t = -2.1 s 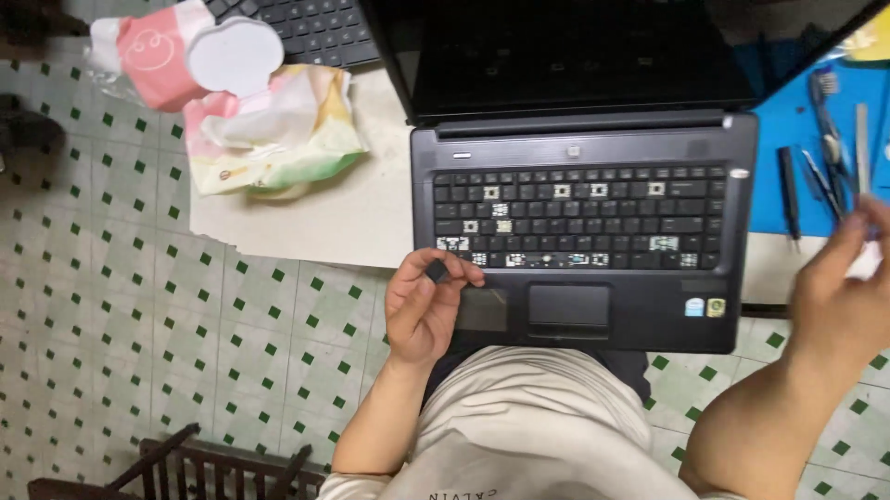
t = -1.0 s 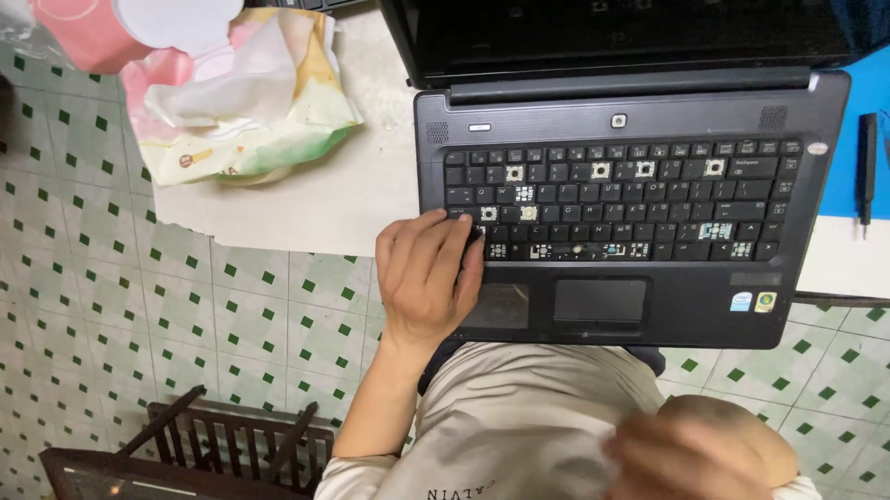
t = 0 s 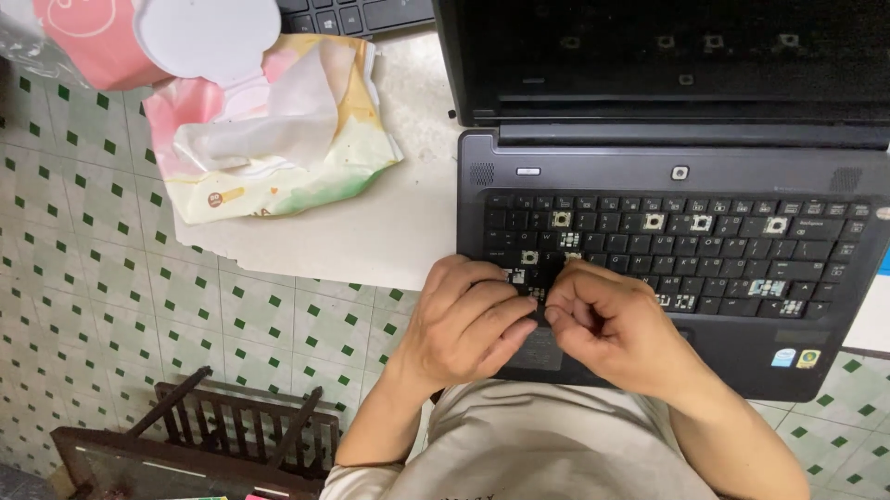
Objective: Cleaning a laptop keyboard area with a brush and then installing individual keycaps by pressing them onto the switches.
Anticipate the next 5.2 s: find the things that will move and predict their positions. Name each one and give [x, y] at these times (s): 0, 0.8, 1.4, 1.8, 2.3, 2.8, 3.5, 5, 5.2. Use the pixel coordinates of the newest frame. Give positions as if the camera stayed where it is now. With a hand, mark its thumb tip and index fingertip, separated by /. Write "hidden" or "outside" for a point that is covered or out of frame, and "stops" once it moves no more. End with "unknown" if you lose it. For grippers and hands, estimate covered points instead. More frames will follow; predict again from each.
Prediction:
small black keycap: [541, 314] [531, 261] stops
left hand: [529, 322]/[536, 305] [525, 260]/[517, 251] [509, 248]/[526, 247] [500, 256]/[523, 253] [494, 260]/[522, 252] [503, 263]/[520, 251] [531, 287]/[532, 260] [514, 300]/[533, 267] [519, 304]/[533, 263]
right hand: [552, 309]/[566, 326] [562, 294]/[544, 265] [563, 282]/[534, 262] [552, 284]/[532, 260] [557, 280]/[536, 258] [552, 288]/[536, 253] [619, 292]/[601, 267] [645, 301]/[625, 282] [648, 301]/[627, 283]

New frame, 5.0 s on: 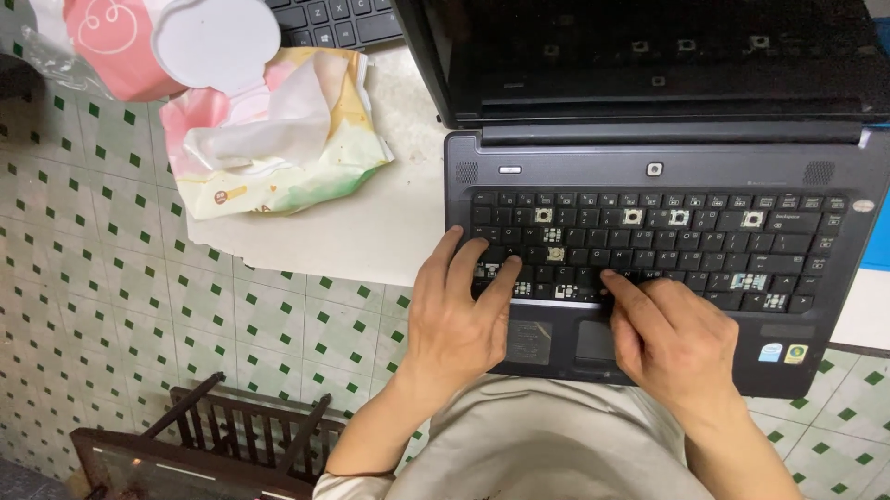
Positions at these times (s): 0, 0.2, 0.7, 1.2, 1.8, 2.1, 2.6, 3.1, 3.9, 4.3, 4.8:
small black keycap: [516, 256] [518, 254] [516, 254] [519, 252] [520, 252] [520, 253] [521, 251] [512, 262] [535, 322] [523, 307] [528, 305]
left hand: [499, 291]/[516, 259] [506, 296]/[517, 256] [481, 294]/[515, 259] [486, 298]/[523, 252] [470, 289]/[520, 259] [471, 290]/[509, 260] [513, 261]/[520, 242] [505, 263]/[507, 260] [515, 340]/[526, 331] [510, 311]/[518, 303] [524, 304]/[521, 292]
right hand: [627, 293]/[608, 275] [630, 293]/[609, 276] [655, 294]/[627, 279] [663, 291]/[636, 280] [664, 297]/[638, 282] [665, 296]/[638, 282] [659, 296]/[634, 283] [657, 299]/[631, 283] [552, 330]/[552, 317] [534, 315]/[537, 301] [537, 308]/[538, 315]

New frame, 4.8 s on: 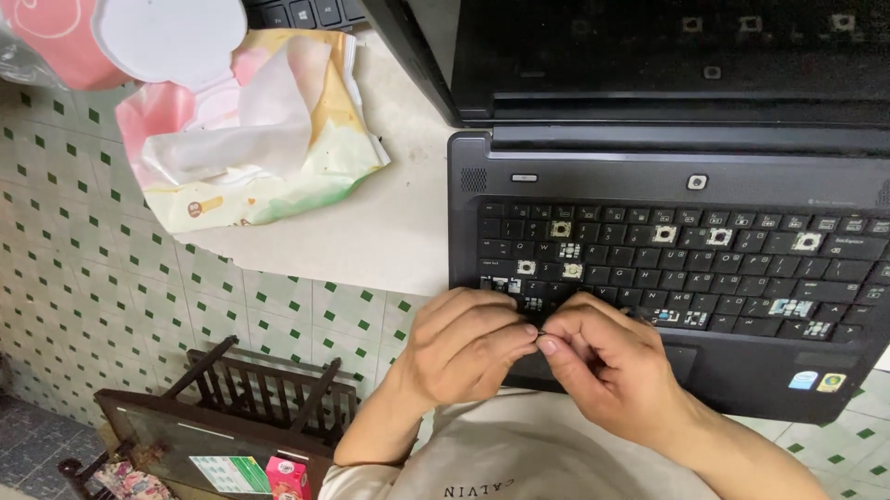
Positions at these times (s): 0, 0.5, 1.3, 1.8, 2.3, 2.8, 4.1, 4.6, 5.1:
small black keycap: [538, 335] [518, 272] [526, 268] [526, 268] [525, 266] [525, 270] stops
left hand: [533, 344]/[530, 328] [517, 284]/[510, 265] [516, 268]/[525, 257] [491, 281]/[519, 267] [493, 278]/[518, 264] [505, 290]/[521, 268] [515, 277]/[496, 248] [521, 271]/[496, 251] [508, 280]/[491, 256]
right hand: [547, 338]/[548, 345] [555, 312]/[544, 290] [557, 300]/[528, 278] [559, 298]/[527, 276] [557, 300]/[529, 276] [564, 310]/[535, 282] [751, 302]/[733, 288] [748, 302]/[729, 287] [746, 299]/[727, 284]

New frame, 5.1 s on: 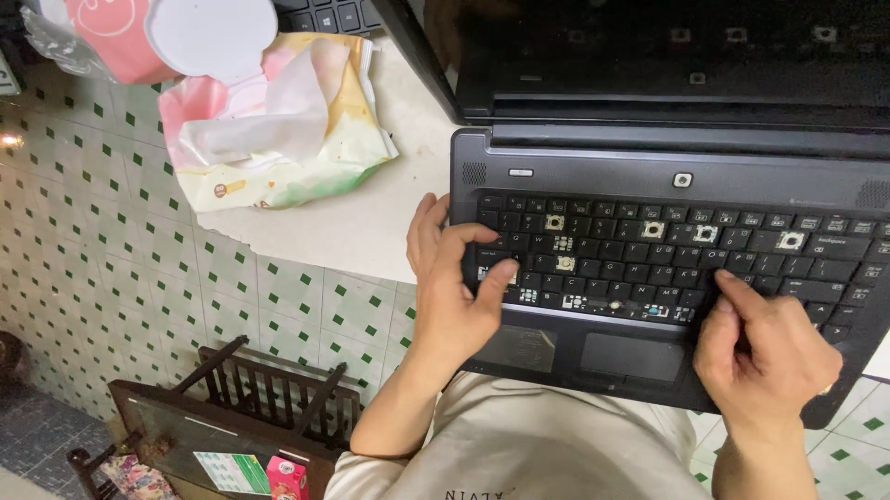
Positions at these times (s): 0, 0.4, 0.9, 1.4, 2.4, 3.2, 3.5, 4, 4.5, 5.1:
left hand: [506, 262]/[491, 239] [515, 262]/[492, 243] [517, 264]/[497, 243] [521, 263]/[502, 238] [521, 260]/[495, 242] [515, 249]/[494, 224] [514, 247]/[499, 223] [518, 250]/[498, 221] [500, 252]/[494, 228] [592, 292]/[579, 275]

